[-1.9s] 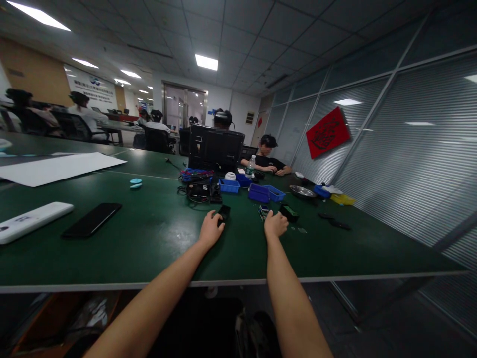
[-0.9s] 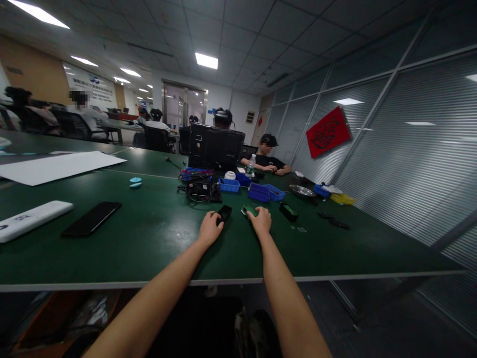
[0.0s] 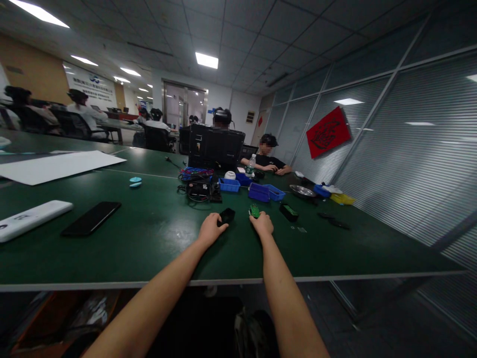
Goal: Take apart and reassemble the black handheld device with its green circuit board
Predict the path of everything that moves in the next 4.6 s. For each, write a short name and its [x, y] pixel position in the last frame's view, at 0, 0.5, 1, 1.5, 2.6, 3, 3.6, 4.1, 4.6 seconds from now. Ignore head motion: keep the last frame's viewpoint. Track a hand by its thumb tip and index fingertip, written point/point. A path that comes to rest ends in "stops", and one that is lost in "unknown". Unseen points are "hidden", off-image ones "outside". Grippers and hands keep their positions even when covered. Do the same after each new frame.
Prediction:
green circuit board: [255, 212] [247, 209] [232, 214] [232, 215] [232, 215] [232, 214] [241, 205] [237, 203] [230, 213]
left hand: [226, 225]/[221, 223] [223, 227]/[217, 207] [223, 228]/[217, 206] [224, 228]/[218, 207] [224, 228]/[219, 207] [223, 228]/[219, 207] [224, 219]/[213, 205] [223, 226]/[218, 208] [224, 227]/[220, 208]
right hand: [252, 216]/[260, 214] [250, 214]/[252, 208] [240, 218]/[238, 209] [238, 220]/[237, 211] [236, 220]/[235, 212] [235, 220]/[233, 212] [244, 208]/[245, 202] [240, 210]/[241, 203] [233, 217]/[233, 209]

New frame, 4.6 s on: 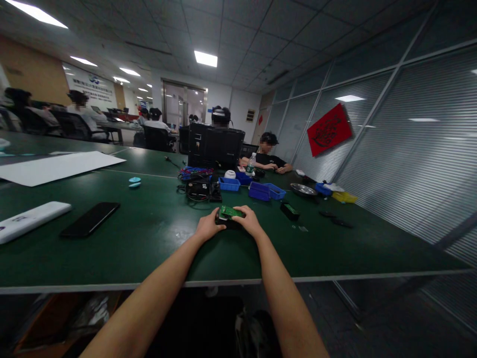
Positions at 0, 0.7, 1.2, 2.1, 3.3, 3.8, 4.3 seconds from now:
black handheld device casing: [229, 221] [229, 221] [228, 221] [228, 222] [254, 210] stops
green circuit board: [230, 213] [231, 214] [228, 216] [228, 217] [251, 212] hidden hidden
right hand: [233, 217]/[233, 208] [233, 220]/[232, 209] [234, 222]/[233, 211] [232, 223]/[231, 212] [254, 216]/[261, 213] unknown

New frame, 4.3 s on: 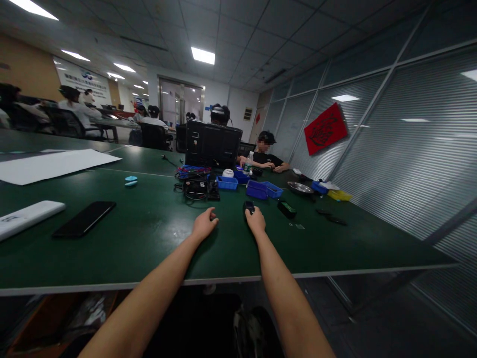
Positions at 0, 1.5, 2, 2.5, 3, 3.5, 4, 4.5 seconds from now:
black handheld device casing: [249, 208] [167, 203] [132, 200] [174, 204] [220, 215] [226, 211] [240, 208] [263, 199]
left hand: [216, 220]/[215, 209] [169, 210]/[162, 202] [139, 205]/[121, 203] [175, 210]/[168, 203] [222, 225]/[217, 211] [212, 218]/[213, 210] [208, 217]/[207, 207] [209, 218]/[208, 208]
right hand: [247, 209]/[253, 207] [229, 214]/[227, 214] [229, 214]/[227, 214] [229, 214]/[227, 214] [229, 212]/[227, 215] [226, 218]/[229, 207] [240, 214]/[246, 206] [262, 204]/[269, 200]

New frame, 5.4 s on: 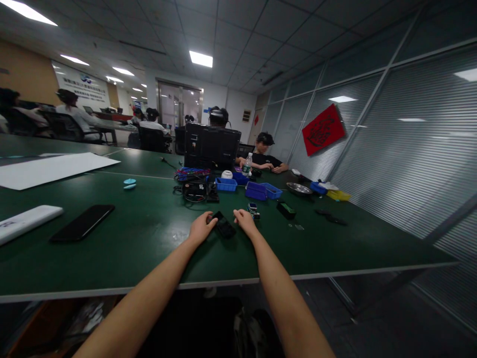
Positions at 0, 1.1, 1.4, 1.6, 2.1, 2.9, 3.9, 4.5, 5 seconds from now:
green circuit board: [254, 211] [257, 210] [263, 211] [262, 211] [246, 209] [248, 210] [230, 212] [228, 217] [226, 220]
left hand: [216, 219]/[213, 214] [227, 236]/[223, 217] [227, 235]/[222, 213] [226, 235]/[221, 212] [227, 235]/[222, 212] [223, 229]/[213, 208] [219, 230]/[218, 215] stops
right hand: [234, 212]/[233, 217] [257, 212]/[261, 211] [260, 213]/[269, 212] [259, 216]/[265, 213] [249, 212]/[250, 211] [250, 214]/[255, 209] [238, 217]/[235, 208] [235, 222]/[232, 212] [234, 226]/[231, 216]

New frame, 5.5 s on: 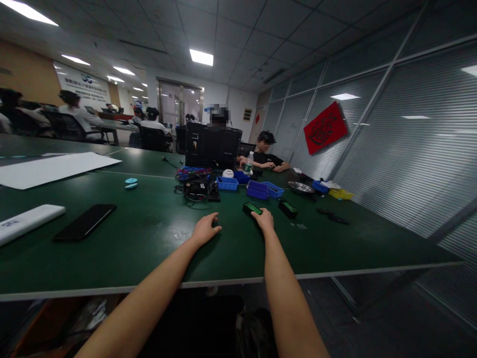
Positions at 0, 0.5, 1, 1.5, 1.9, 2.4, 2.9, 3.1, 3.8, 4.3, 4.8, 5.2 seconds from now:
black handheld device casing: [252, 211] [246, 211] [248, 209] [243, 211] [219, 215] [215, 213] [177, 208] [145, 204] [140, 204] [197, 209] [215, 211] [224, 213]
left hand: [220, 228]/[218, 214] [220, 228]/[219, 217] [220, 228]/[220, 219] [220, 227]/[220, 219] [221, 221]/[215, 209] [212, 222]/[209, 208] [177, 215]/[171, 204] [147, 212]/[140, 204] [144, 210]/[132, 206] [200, 217]/[191, 212] [219, 221]/[212, 213] [220, 226]/[221, 210]
right hand: [253, 212]/[260, 209] [249, 214]/[253, 207] [247, 215]/[253, 209] [240, 214]/[249, 210] [226, 211]/[226, 217] [231, 212]/[230, 218] [238, 211]/[236, 212] [238, 211]/[236, 211] [239, 210]/[238, 209] [239, 211]/[238, 209] [238, 210]/[237, 210] [223, 218]/[229, 205]

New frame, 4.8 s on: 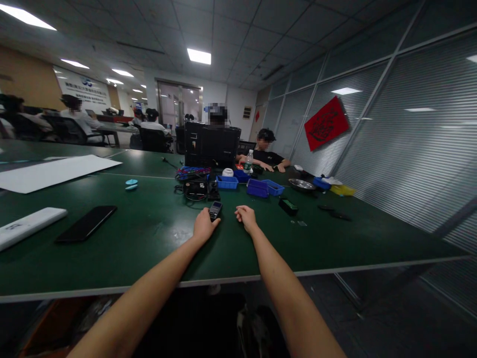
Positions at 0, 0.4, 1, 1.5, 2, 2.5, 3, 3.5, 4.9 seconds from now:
black handheld device casing: [215, 211] [223, 212] [257, 205] [229, 212] [229, 218] [225, 221] stops
green circuit board: hidden hidden hidden [257, 206] [257, 206] [257, 206] [253, 206] [243, 209] [227, 212]
left hand: [219, 220]/[211, 213] [220, 225]/[221, 210] [214, 219]/[211, 207] [214, 219]/[210, 206] [213, 217]/[211, 207] [222, 219]/[220, 208] [221, 219]/[218, 209] [221, 219]/[218, 209] [221, 226]/[214, 203]
right hand: [238, 209]/[237, 208] [222, 217]/[228, 205] [255, 209]/[264, 208] [235, 209]/[235, 207] [233, 215]/[233, 208] [245, 204]/[243, 209] [251, 209]/[257, 210] [242, 212]/[247, 211] [232, 215]/[232, 208]

